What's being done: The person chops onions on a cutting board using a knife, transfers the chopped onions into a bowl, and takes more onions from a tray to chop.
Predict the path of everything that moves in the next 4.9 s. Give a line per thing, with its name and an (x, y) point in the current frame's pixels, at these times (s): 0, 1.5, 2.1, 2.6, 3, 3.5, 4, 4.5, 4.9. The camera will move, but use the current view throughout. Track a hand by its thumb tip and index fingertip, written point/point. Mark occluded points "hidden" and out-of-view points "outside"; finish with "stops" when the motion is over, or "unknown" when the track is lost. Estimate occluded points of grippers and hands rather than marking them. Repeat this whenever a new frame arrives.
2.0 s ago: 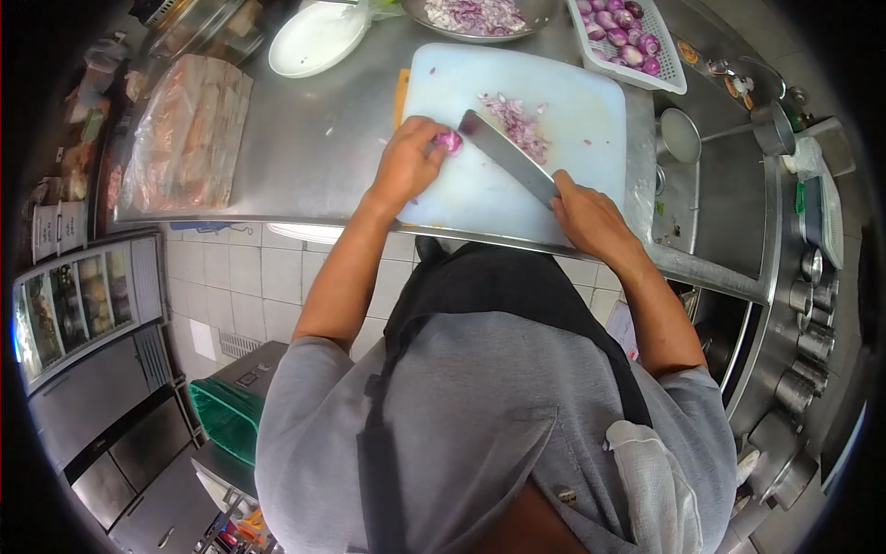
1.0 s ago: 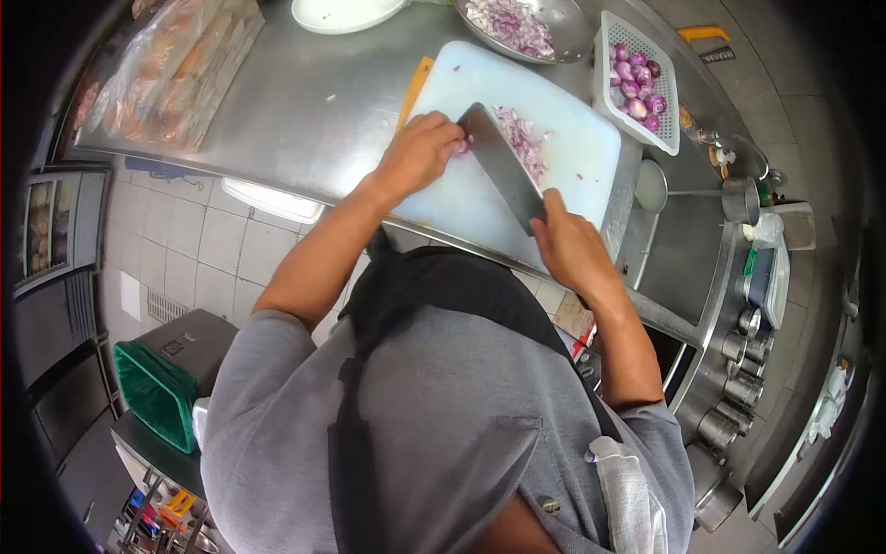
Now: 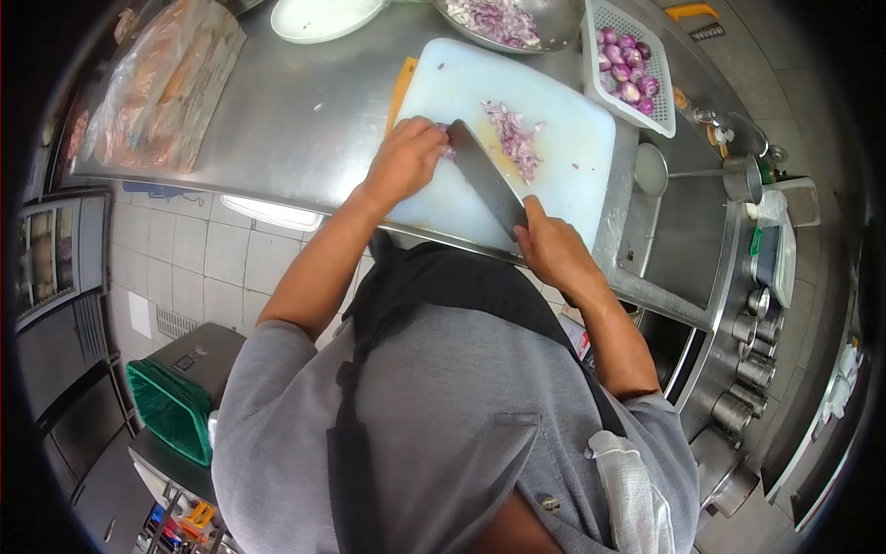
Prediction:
steel cleaver: (489, 177) (504, 166) (498, 176) (528, 176) (511, 176) (550, 172) (528, 149) (568, 191) (571, 162)
red onion half: (446, 147) (469, 153) (460, 155) (477, 153) (480, 162) hidden hidden hidden hidden
pile of chopped red onion: (514, 137) (514, 137) (514, 137) (514, 137) (514, 137) (491, 147) (489, 150) (496, 153) (501, 150)
left hand: (443, 147)/(446, 137) (463, 154)/(465, 151) (457, 160)/(462, 156) (463, 161)/(471, 150) (473, 168)/(477, 164) (455, 204)/(443, 155) (489, 170)/(451, 94) (487, 134)/(463, 65) (473, 140)/(461, 61)
right hand: (523, 227)/(533, 214) (543, 226)/(544, 213) (530, 229)/(537, 215) (559, 235)/(564, 222) (540, 239)/(546, 228) (578, 234)/(580, 216) (570, 214)/(559, 186) (616, 243)/(611, 214) (593, 218)/(593, 194)

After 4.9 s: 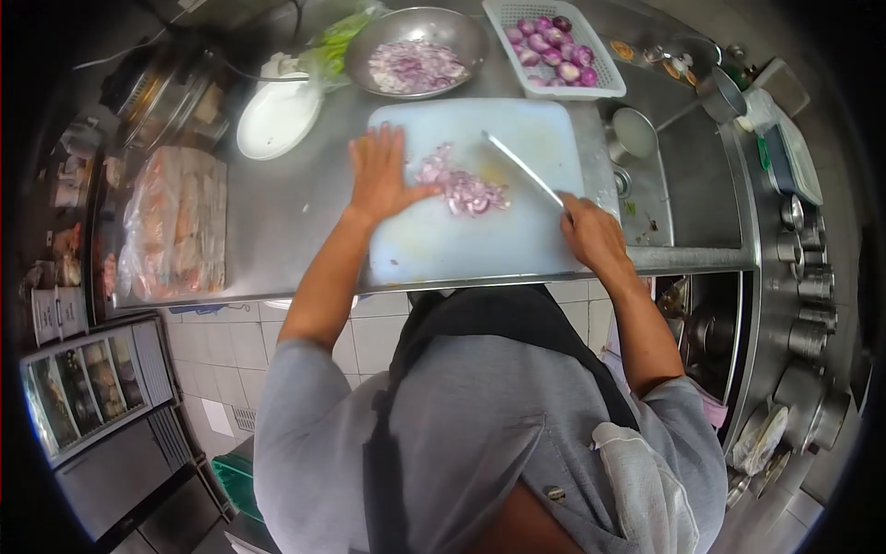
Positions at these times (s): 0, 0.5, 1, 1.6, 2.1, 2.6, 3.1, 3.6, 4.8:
steel cleaver: (526, 170) (527, 201) (555, 245) (450, 213) (439, 76) (561, 194) (554, 197) (558, 205) (451, 195)
pile of chopped red onion: (464, 187) (466, 198) (464, 204) (453, 176) (428, 35) (430, 51) hidden hidden hidden
peeled red onion: hidden hidden hidden hidden hidden hidden (533, 56) (489, 81) (407, 201)
left hand: (437, 189)/(395, 125) (454, 218)/(443, 148) (457, 171)/(455, 148) (465, 184)/(445, 155) (461, 42)/(448, 16) (436, 82)/(427, 60) (538, 82)/(537, 72) (497, 98)/(485, 62) (412, 210)/(404, 200)
right hand: (567, 213)/(559, 190) (544, 255)/(548, 246) (546, 285)/(552, 289) (441, 241)/(448, 242) (427, 71)/(425, 71) (577, 253)/(586, 243) (584, 258)/(587, 252) (582, 259)/(584, 242) (512, 225)/(516, 215)

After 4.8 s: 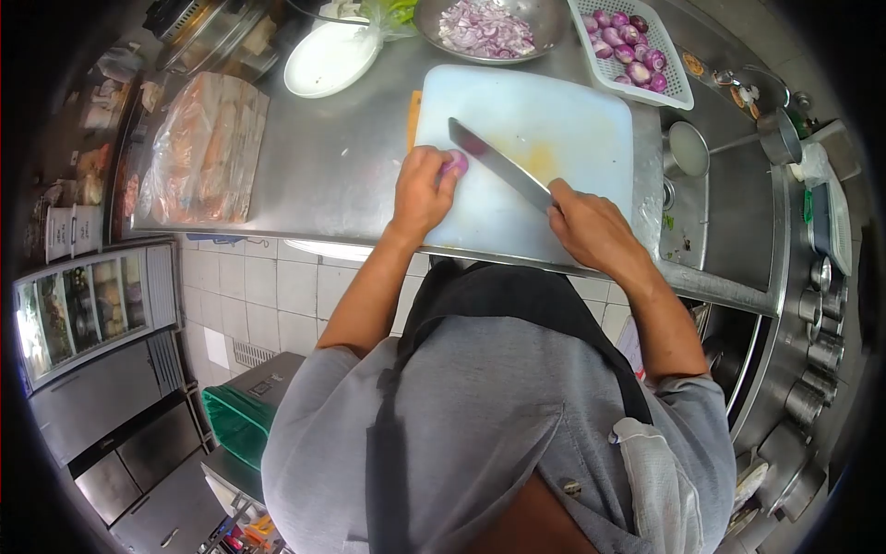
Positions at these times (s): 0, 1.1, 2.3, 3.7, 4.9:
steel cleaver: (503, 166) (522, 182) (487, 192) (504, 181) (516, 185)
peeled red onion: (454, 163) (461, 165) (447, 171) (474, 173) (488, 179)
left hand: (457, 173)/(451, 161) (459, 173)/(457, 162) (446, 171)/(449, 167) (472, 176)/(475, 171) (483, 182)/(486, 169)
right hand: (559, 210)/(565, 201) (575, 223)/(570, 210) (524, 239)/(532, 227) (547, 231)/(551, 220) (564, 236)/(563, 225)

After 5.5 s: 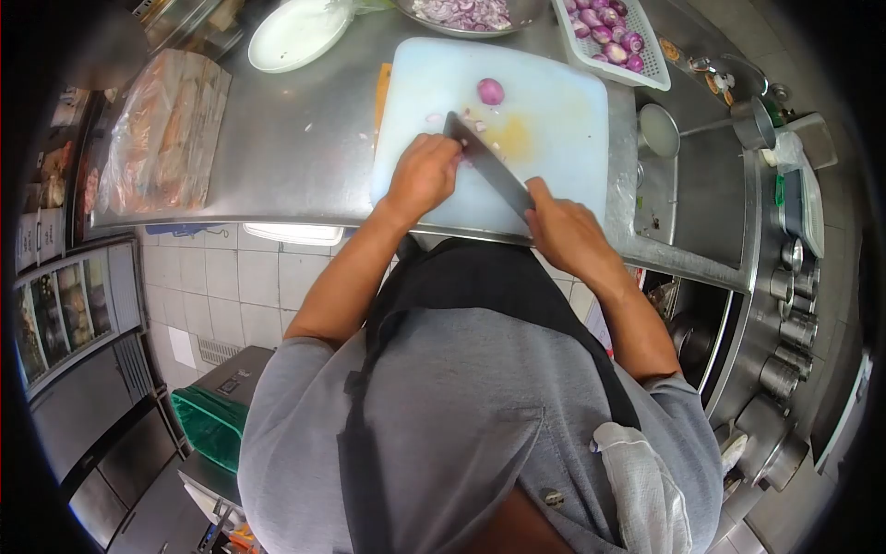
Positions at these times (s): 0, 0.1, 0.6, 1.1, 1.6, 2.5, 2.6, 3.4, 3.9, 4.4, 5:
steel cleaver: (491, 165) (488, 163) (452, 174) (477, 152) (557, 145) (543, 123) (546, 137) (486, 150) (484, 156) (478, 162) (473, 169)
red onion half: (490, 91) (490, 91) (490, 91) (512, 76) (442, 82) (427, 154) (431, 151) (436, 148) (438, 147) (436, 150) (430, 153)
left hand: (454, 157)/(458, 149) (453, 158)/(456, 151) (434, 78)/(442, 64) (505, 79)/(521, 68) (450, 93)/(451, 74) (432, 163)/(435, 139) (433, 160)/(435, 134) (433, 148)/(438, 139) (433, 146)/(435, 141) (430, 149)/(430, 143) (423, 152)/(426, 148)
right hand: (530, 213)/(535, 201) (530, 216)/(537, 201) (516, 228)/(507, 207) (511, 197)/(513, 174) (579, 202)/(585, 185) (571, 184)/(580, 173) (579, 185)/(585, 177) (532, 195)/(539, 183) (536, 200)/(541, 187) (522, 203)/(527, 191) (517, 218)/(523, 203)

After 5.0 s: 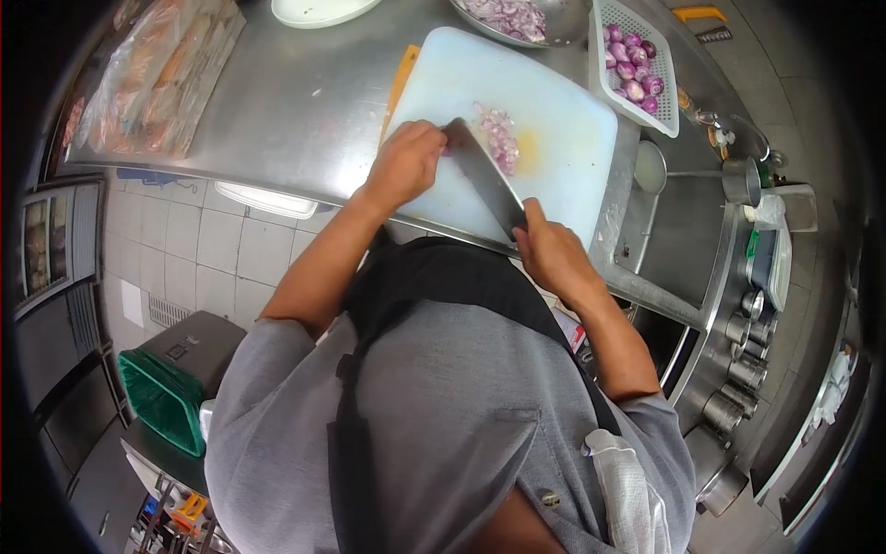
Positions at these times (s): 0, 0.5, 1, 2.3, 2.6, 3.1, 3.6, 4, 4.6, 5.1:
steel cleaver: (486, 175) (515, 170) (501, 168) (531, 169) (505, 172) (500, 175) (532, 178) (505, 194) (521, 155) (539, 212)
red onion half: (444, 148) (463, 144) (469, 149) (472, 149) (472, 153) hidden hidden hidden hidden hidden
pile of chopped red onion: (498, 137) (498, 137) (498, 137) (498, 137) (498, 137) (498, 137) (498, 137) (494, 144) (489, 153) (503, 164)
left hand: (439, 146)/(443, 143) (455, 154)/(461, 136) (466, 147)/(470, 139) (458, 150)/(474, 137) (464, 154)/(471, 143) (463, 157)/(468, 149) (450, 146)/(448, 119) (531, 143)/(503, 84) (494, 182)/(479, 98) (505, 191)/(521, 135)
right hand: (519, 232)/(528, 218) (543, 223)/(552, 211) (536, 222)/(542, 212) (555, 227)/(566, 214) (534, 230)/(539, 219) (527, 229)/(535, 217) (578, 236)/(574, 212) (575, 213)/(554, 203) (563, 215)/(556, 189) (524, 254)/(525, 255)

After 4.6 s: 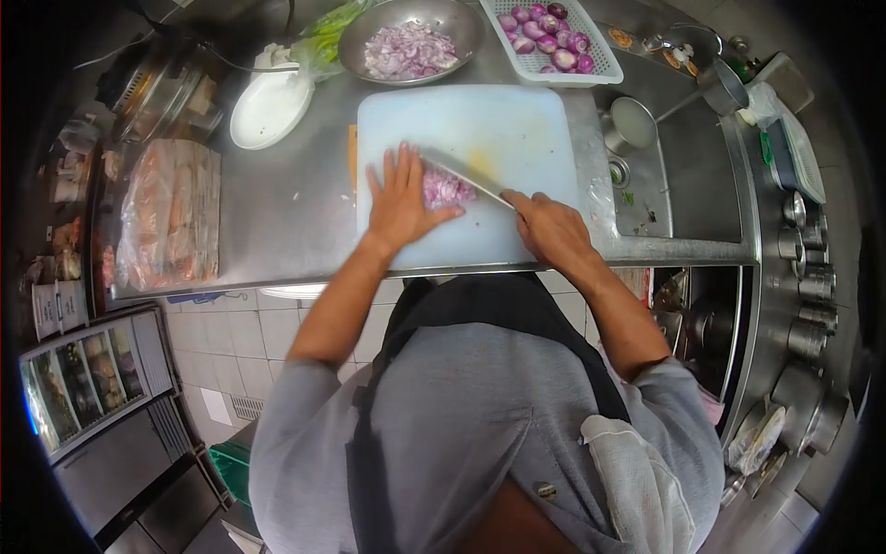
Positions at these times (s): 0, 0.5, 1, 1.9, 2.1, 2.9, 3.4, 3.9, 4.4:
steel cleaver: (464, 180) (513, 221) (428, 175) (554, 164) (549, 165) (544, 160) (426, 180) (427, 163) (434, 177)
pile of chopped red onion: (446, 188) (454, 190) (405, 144) (461, 28) hidden hidden hidden hidden hidden
peeled red onion: hidden hidden hidden (547, 40) (523, 62) (410, 186) stops
left hand: (459, 212)/(413, 148) (468, 217)/(463, 161) (430, 139)/(400, 118) (484, 56)/(478, 36) (587, 44)/(581, 26) (416, 198)/(413, 166) (398, 193)/(394, 178) (414, 191)/(408, 174) (400, 189)/(398, 178)
right hand: (526, 215)/(511, 194) (512, 266)/(517, 265) (429, 209)/(435, 205) (581, 223)/(583, 220) (585, 226)/(585, 219) (560, 215)/(567, 206) (481, 214)/(488, 201) (474, 196)/(477, 183) (498, 202)/(498, 191)

